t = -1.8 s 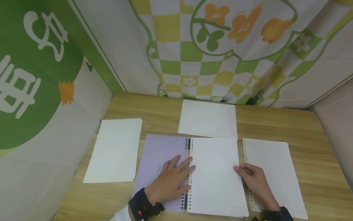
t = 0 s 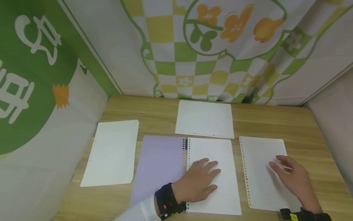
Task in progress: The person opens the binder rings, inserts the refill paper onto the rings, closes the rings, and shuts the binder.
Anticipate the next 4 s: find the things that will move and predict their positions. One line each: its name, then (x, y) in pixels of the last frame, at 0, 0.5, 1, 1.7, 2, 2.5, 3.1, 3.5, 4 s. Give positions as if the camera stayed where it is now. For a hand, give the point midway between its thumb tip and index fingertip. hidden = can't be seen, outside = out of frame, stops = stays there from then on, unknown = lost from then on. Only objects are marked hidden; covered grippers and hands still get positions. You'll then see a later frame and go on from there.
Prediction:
white punched refill sheet: (268, 173) (268, 173) (268, 173) (269, 174) (270, 174) (272, 174) (261, 172) (239, 173) (220, 175)
left hand: (213, 177) (237, 194) (237, 195) (237, 195) (237, 195) (237, 192) (224, 167) (208, 161) (190, 166)
right hand: (266, 158) (275, 159) (282, 158) (285, 161) (285, 166) (288, 166) (271, 165) (252, 167) (235, 166)

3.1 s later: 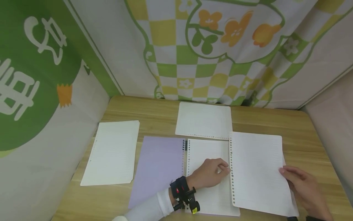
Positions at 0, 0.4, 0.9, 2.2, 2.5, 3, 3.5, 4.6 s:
white punched refill sheet: (260, 173) (237, 174) (219, 176) (212, 175) stops
left hand: (223, 167) (207, 162) (190, 166) (186, 159) (186, 170) (186, 179) (186, 179) (236, 188)
right hand: (270, 166) (250, 168) (234, 167) (227, 166) (227, 167) (227, 168) (234, 167) (267, 166)

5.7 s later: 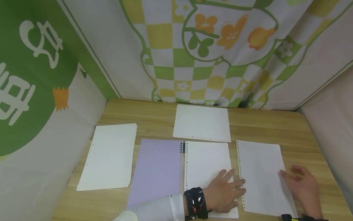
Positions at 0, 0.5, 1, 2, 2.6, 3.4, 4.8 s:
white punched refill sheet: (265, 177) (264, 177) (267, 177) (237, 177) (219, 178) (212, 178) (211, 178)
left hand: (236, 196) (236, 196) (226, 175) (205, 166) (189, 168) (186, 159) (184, 178)
right hand: (281, 167) (280, 173) (277, 175) (250, 174) (231, 168) (224, 167) (223, 167)

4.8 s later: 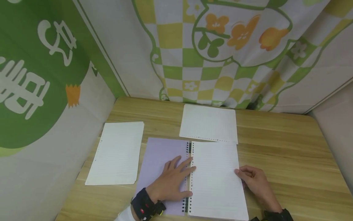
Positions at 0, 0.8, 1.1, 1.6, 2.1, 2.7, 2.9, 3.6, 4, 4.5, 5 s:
white punched refill sheet: (209, 123) (209, 123) (209, 123) (209, 123) (221, 125) (241, 129) (248, 131) (267, 144) (271, 154) (271, 170) (272, 179)
left hand: (189, 178) (189, 182) (189, 184) (194, 171) (206, 149) (225, 150) (234, 153) (249, 165) (247, 170) (245, 178) (246, 185)
right hand: (229, 169) (231, 172) (235, 165) (225, 143) (234, 146) (252, 153) (259, 155) (266, 170) (260, 158) (255, 159) (256, 166)

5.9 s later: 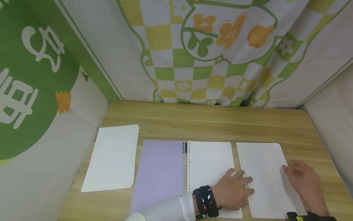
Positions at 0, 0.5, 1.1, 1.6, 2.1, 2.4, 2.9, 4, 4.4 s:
white punched refill sheet: (269, 179) (269, 178) (271, 178) (275, 174) (264, 167) (246, 171) (228, 176) (215, 177) (214, 178)
left hand: (244, 195) (245, 194) (245, 192) (238, 169) (228, 160) (215, 160) (198, 165) (186, 159) (186, 161)
right hand: (280, 162) (281, 169) (286, 170) (287, 168) (273, 163) (257, 165) (240, 167) (227, 167) (226, 167)

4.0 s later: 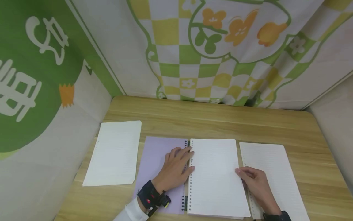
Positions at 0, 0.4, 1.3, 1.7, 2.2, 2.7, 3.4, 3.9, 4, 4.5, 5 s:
white punched refill sheet: (271, 180) (271, 180) (271, 180) (271, 180) (271, 180) (271, 180) (271, 180) (276, 183) (277, 183) (280, 182) (267, 179)
left hand: (189, 158) (188, 160) (189, 184) (190, 186) (189, 186) (215, 180) (244, 201) (243, 199) (243, 198) (242, 188) (229, 168)
right hand: (229, 167) (229, 168) (228, 168) (229, 168) (237, 168) (271, 166) (282, 176) (288, 176) (289, 177) (291, 178) unknown

